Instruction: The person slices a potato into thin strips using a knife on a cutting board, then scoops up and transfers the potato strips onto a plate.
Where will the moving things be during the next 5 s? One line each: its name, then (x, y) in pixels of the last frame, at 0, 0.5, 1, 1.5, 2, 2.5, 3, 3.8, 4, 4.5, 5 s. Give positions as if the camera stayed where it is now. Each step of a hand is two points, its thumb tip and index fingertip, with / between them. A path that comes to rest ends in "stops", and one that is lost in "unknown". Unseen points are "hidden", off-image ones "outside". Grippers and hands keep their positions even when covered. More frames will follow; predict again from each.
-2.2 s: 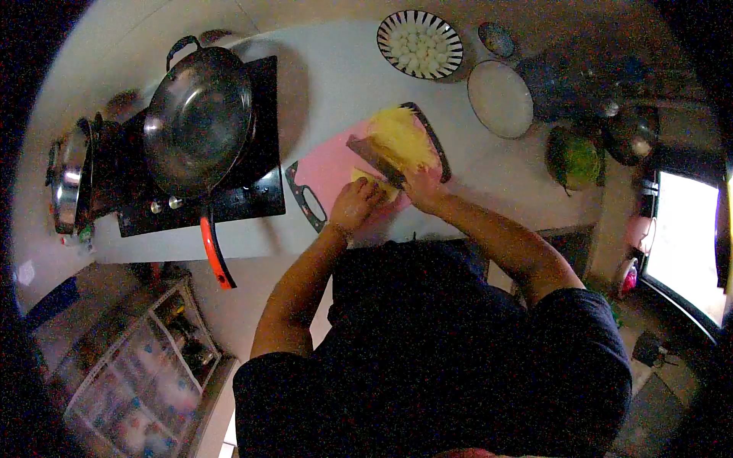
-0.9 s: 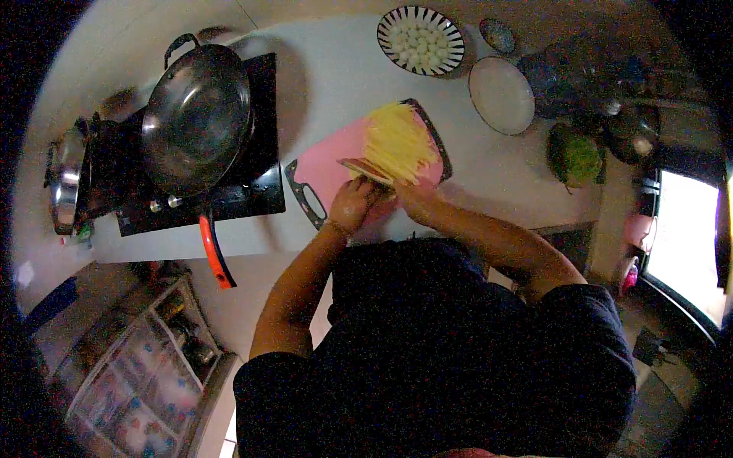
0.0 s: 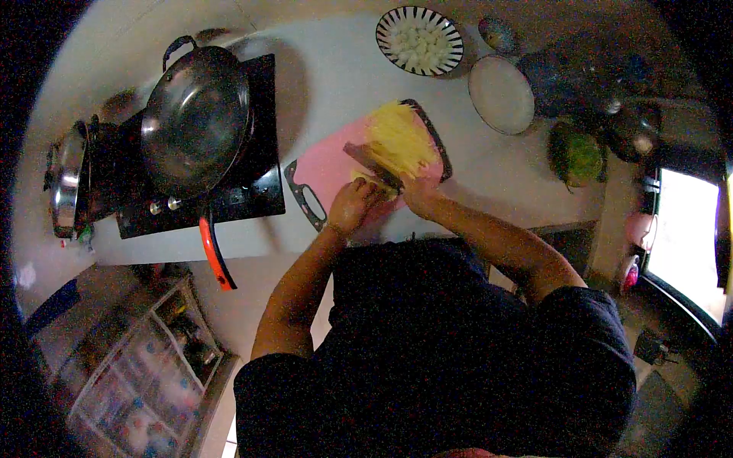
right hand: (405, 188)/(400, 171) (403, 200)/(400, 187) (408, 190)/(408, 174) (418, 204)/(407, 189) (399, 183)/(399, 175) (403, 197)/(398, 181) (417, 203)/(405, 186) (406, 203)/(399, 185) (398, 185)/(396, 172) (408, 203)/(401, 191) (404, 202)/(397, 188)

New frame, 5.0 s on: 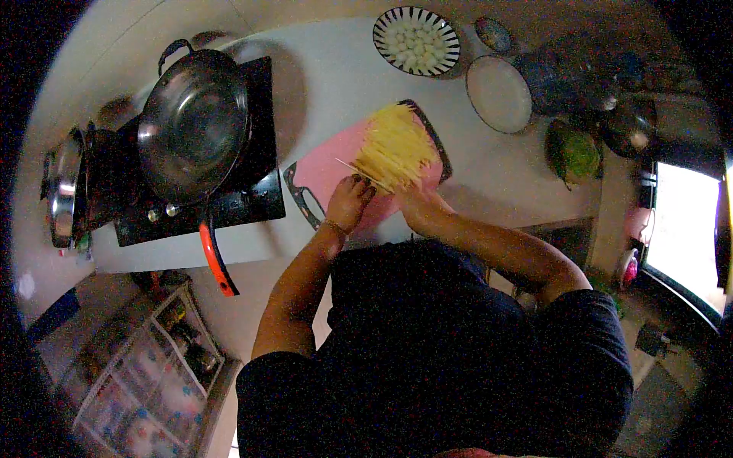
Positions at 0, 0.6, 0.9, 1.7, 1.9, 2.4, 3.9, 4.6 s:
steel kitchen cleaver: (366, 175) (363, 162) (374, 182) (363, 169) (368, 180) (362, 173) (359, 169) (356, 164)
right hand: (404, 202)/(398, 188) (395, 189)/(393, 179) (412, 202)/(404, 190) (397, 192)/(395, 185) (410, 207)/(398, 191) (397, 199)/(396, 188) (400, 200)/(392, 184) (390, 191)/(388, 178)

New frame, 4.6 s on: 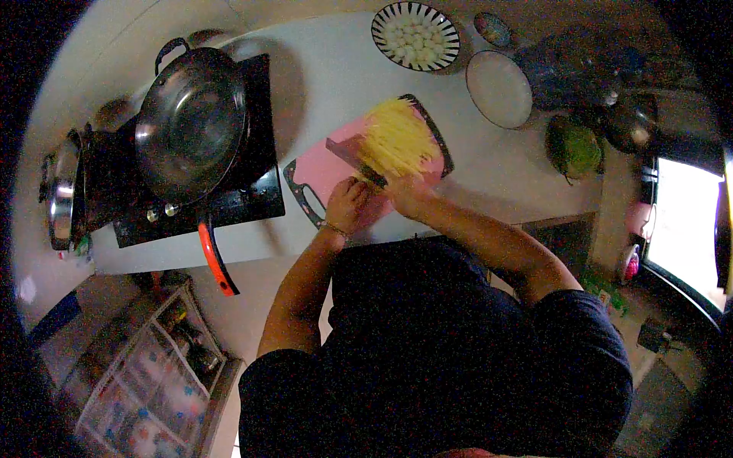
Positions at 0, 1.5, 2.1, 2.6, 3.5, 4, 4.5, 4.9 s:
steel kitchen cleaver: (356, 161) (354, 161) (354, 167) (360, 178) (351, 164) (358, 174) (358, 176) (351, 163)
right hand: (390, 188)/(388, 175) (391, 192)/(389, 180) (392, 196)/(389, 184) (404, 204)/(394, 190) (388, 195)/(389, 186) (394, 203)/(391, 194) (397, 200)/(393, 192) (386, 192)/(385, 184)

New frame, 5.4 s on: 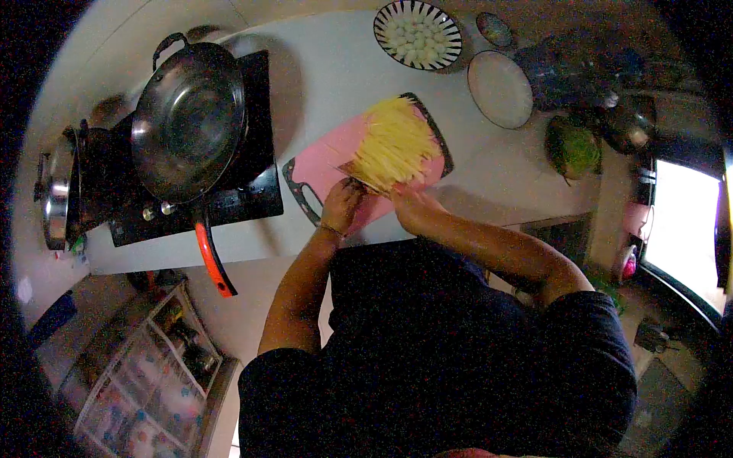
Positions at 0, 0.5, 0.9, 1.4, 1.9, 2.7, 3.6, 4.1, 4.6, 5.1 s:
steel kitchen cleaver: (363, 177) (359, 177) (352, 163) (346, 165) (356, 174) (356, 174) (357, 173) (358, 174) (346, 166) (386, 156)
left hand: (360, 199)/(363, 186) (358, 199)/(362, 187) (360, 203)/(367, 191) (362, 199)/(367, 187) (359, 198)/(362, 188) (358, 195)/(360, 187) (358, 193)/(359, 187) (360, 194)/(360, 186) (359, 193)/(362, 187) (337, 185)/(340, 179)
right hand: (399, 204)/(391, 194) (396, 195)/(388, 186) (386, 196)/(389, 191) (383, 197)/(385, 193) (394, 204)/(390, 195) (395, 200)/(393, 194) (387, 201)/(392, 195) (387, 202)/(391, 195) (375, 200)/(379, 187) (426, 187)/(429, 167)

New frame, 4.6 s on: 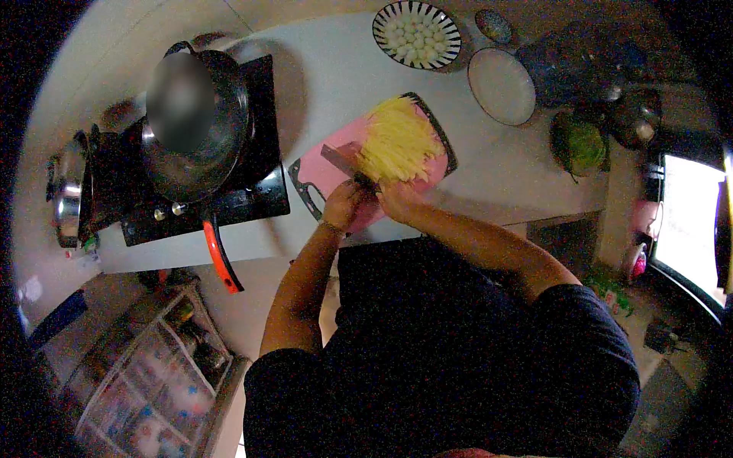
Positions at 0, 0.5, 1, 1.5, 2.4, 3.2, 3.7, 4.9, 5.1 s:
steel kitchen cleaver: (349, 166) (386, 155) (408, 182) (400, 189) (408, 181) (393, 191) (479, 163) (433, 115) (436, 120)
pile of yellow potato strips: (399, 140) (397, 142) (408, 131) (408, 131) (400, 136) (407, 129) (408, 151) (396, 152) (396, 152)
left hand: (362, 192)/(366, 187) (341, 185)/(343, 179) (399, 172)/(396, 171) (389, 163)/(394, 166) (385, 119)/(381, 97) (406, 161)/(409, 157) (405, 106)/(397, 100) (394, 107)/(375, 109) (404, 105)/(376, 113)
right hand: (378, 200)/(383, 186) (426, 185)/(429, 165) (422, 190)/(422, 169) (439, 197)/(437, 174) (454, 186)/(435, 176) (438, 182)/(420, 176) (511, 191)/(506, 177) (458, 136)/(458, 139) (461, 143)/(461, 146)

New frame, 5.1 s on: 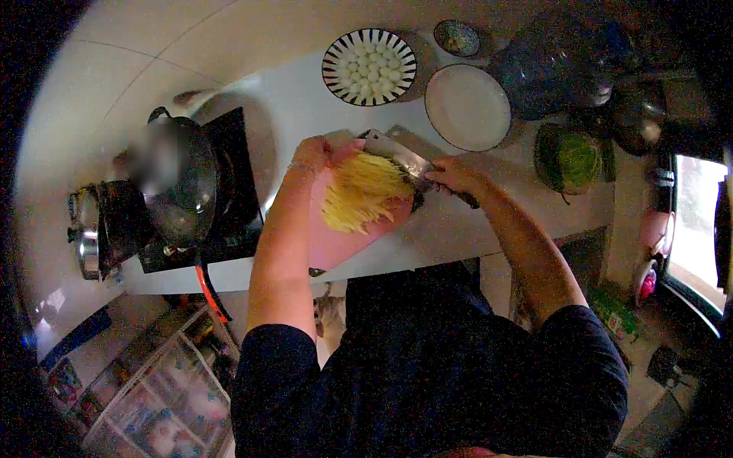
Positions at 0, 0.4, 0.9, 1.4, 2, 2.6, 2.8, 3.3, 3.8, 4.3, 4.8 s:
left hand: (355, 148)/(335, 156) (336, 144)/(329, 143) (338, 141)/(329, 139) (339, 144)/(336, 144) (316, 143)/(314, 142) (339, 151)/(332, 144) (321, 157)/(318, 152) (313, 162)/(307, 158) (328, 237)/(327, 233) (315, 215)/(320, 205) (300, 167)/(299, 162)

